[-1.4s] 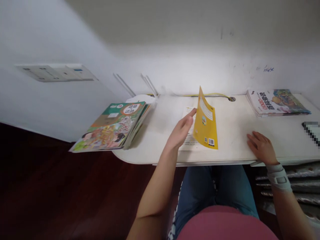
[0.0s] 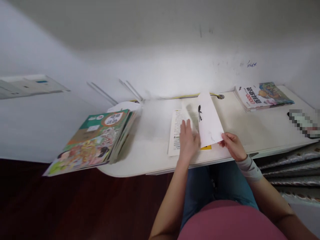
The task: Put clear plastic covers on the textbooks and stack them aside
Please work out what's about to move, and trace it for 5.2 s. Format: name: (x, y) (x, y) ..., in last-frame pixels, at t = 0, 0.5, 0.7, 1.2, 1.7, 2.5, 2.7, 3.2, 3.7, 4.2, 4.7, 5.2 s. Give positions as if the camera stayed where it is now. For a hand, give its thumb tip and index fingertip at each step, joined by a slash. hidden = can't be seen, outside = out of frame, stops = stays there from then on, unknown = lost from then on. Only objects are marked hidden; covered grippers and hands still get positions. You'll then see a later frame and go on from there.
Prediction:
yellow and blue textbook: (195, 128) (199, 130) (200, 129) (200, 129) (202, 128) (203, 130) (202, 130) (203, 130) (206, 129) (208, 129) (210, 128) (211, 128)
left hand: (197, 133)/(189, 120) (231, 141)/(227, 130) (232, 143)/(227, 132) (232, 140)/(230, 131) (235, 139)/(232, 130) (233, 139)/(229, 126) (224, 139)/(219, 127) (228, 139)/(223, 127) (232, 139)/(226, 127) unknown
right hand: (221, 135)/(220, 143) (230, 136)/(229, 137) (233, 140)/(233, 132) (236, 140)/(235, 132) (236, 139)/(235, 131) (238, 139)/(237, 130) (238, 140)/(241, 130) (236, 142)/(238, 132) stops

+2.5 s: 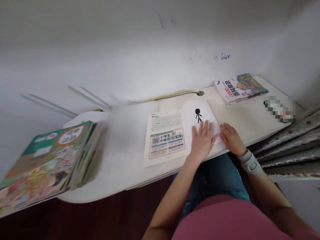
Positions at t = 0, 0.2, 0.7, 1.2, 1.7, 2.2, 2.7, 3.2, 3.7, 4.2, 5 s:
yellow and blue textbook: (183, 131) (183, 132) (184, 131) (188, 130) (190, 129) (191, 128) (194, 127) (196, 127) (197, 128) (199, 128) (209, 126)
clear plastic book cover: (199, 123) (198, 123) (198, 123) (198, 123) (198, 123) (198, 123) (199, 124) (200, 125) (199, 127) (192, 125) (197, 129)
left hand: (215, 136)/(210, 124) (207, 137)/(201, 126) (211, 137)/(205, 125) (215, 135)/(209, 124) unknown
right hand: (221, 135)/(220, 125) (221, 136)/(223, 125) (220, 138)/(221, 127) (221, 137)/(221, 127) (220, 137)/(221, 127) (221, 137)/(221, 128) (222, 136)/(222, 128) (215, 140)/(213, 131) (213, 142)/(212, 133) (215, 119)/(204, 116) (226, 124)/(225, 115)

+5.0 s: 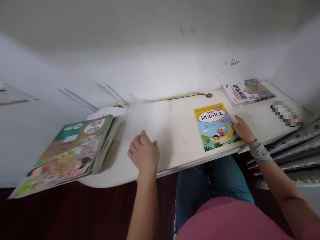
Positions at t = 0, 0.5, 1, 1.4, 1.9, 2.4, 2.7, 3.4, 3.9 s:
left hand: (158, 141)/(150, 132) (207, 137)/(199, 130) unknown
right hand: (233, 125)/(232, 117) (236, 122)/(230, 124) (235, 122)/(231, 126) (240, 120)/(232, 121) (207, 133)/(202, 126) (194, 137)/(191, 134) (192, 138)/(189, 134) (188, 113)/(190, 99) (192, 113)/(193, 108)

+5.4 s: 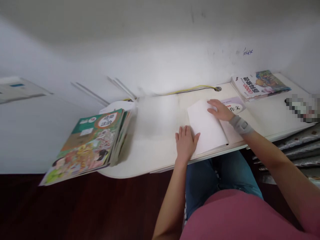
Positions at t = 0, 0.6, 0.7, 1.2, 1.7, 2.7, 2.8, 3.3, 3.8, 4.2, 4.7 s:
yellow and blue textbook: (223, 123) (221, 123) (221, 124) (219, 124) (219, 124) (220, 125) (220, 125) (219, 126) (215, 121) stops
left hand: (198, 134)/(189, 126) (176, 137)/(177, 127) (173, 138)/(175, 129) (172, 137)/(174, 134) (172, 137)/(173, 134) (173, 138)/(173, 135) (173, 138)/(174, 135) (175, 132)/(173, 132) (209, 129)/(201, 119) (196, 118)/(190, 116) (191, 111)/(190, 109)
right hand: (205, 111)/(204, 103) (211, 136)/(208, 120) (211, 136)/(208, 120) (208, 138)/(206, 122) (207, 140)/(205, 125) (206, 139)/(205, 124) (206, 141)/(204, 126) (209, 156)/(208, 139) (238, 122)/(237, 115) (236, 112)/(238, 112) (231, 102)/(231, 102)

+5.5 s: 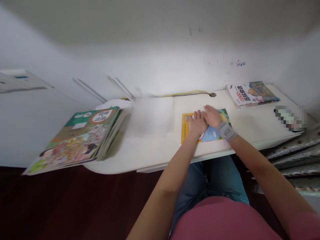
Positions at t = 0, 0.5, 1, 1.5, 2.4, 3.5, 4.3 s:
left hand: (207, 120)/(203, 112) (192, 116)/(187, 112) (183, 113)/(179, 107) (187, 113)/(185, 111) (184, 108)/(182, 104) (205, 109)/(201, 110) (189, 108)/(187, 113)
right hand: (204, 111)/(203, 108) (211, 116)/(211, 110) (213, 112)/(212, 113) (216, 111)/(215, 109) (220, 103)/(225, 107) (208, 120)/(207, 112) (215, 116)/(217, 109)

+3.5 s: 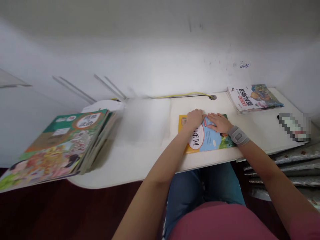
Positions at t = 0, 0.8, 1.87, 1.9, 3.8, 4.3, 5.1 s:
yellow and blue textbook: (206, 133) (207, 133) (204, 133) (202, 133) (255, 97) stops
clear plastic book cover: (206, 133) (207, 133) (204, 133) (202, 133) (255, 97) stops
clear plastic book cover: (145, 121) (145, 121) (145, 121) (145, 121) (145, 121) (146, 123) (164, 131)
left hand: (205, 115)/(200, 114) (188, 113)/(185, 117) (180, 145)/(177, 136) (177, 146)/(174, 135) (241, 100)/(241, 95) (159, 129)/(154, 125) (174, 132)/(180, 125)
right hand: (208, 127)/(206, 117) (215, 122)/(217, 113) (217, 120)/(217, 114) (217, 120)/(217, 115) (217, 120)/(216, 118) (220, 120)/(217, 116) (191, 145)/(200, 125)

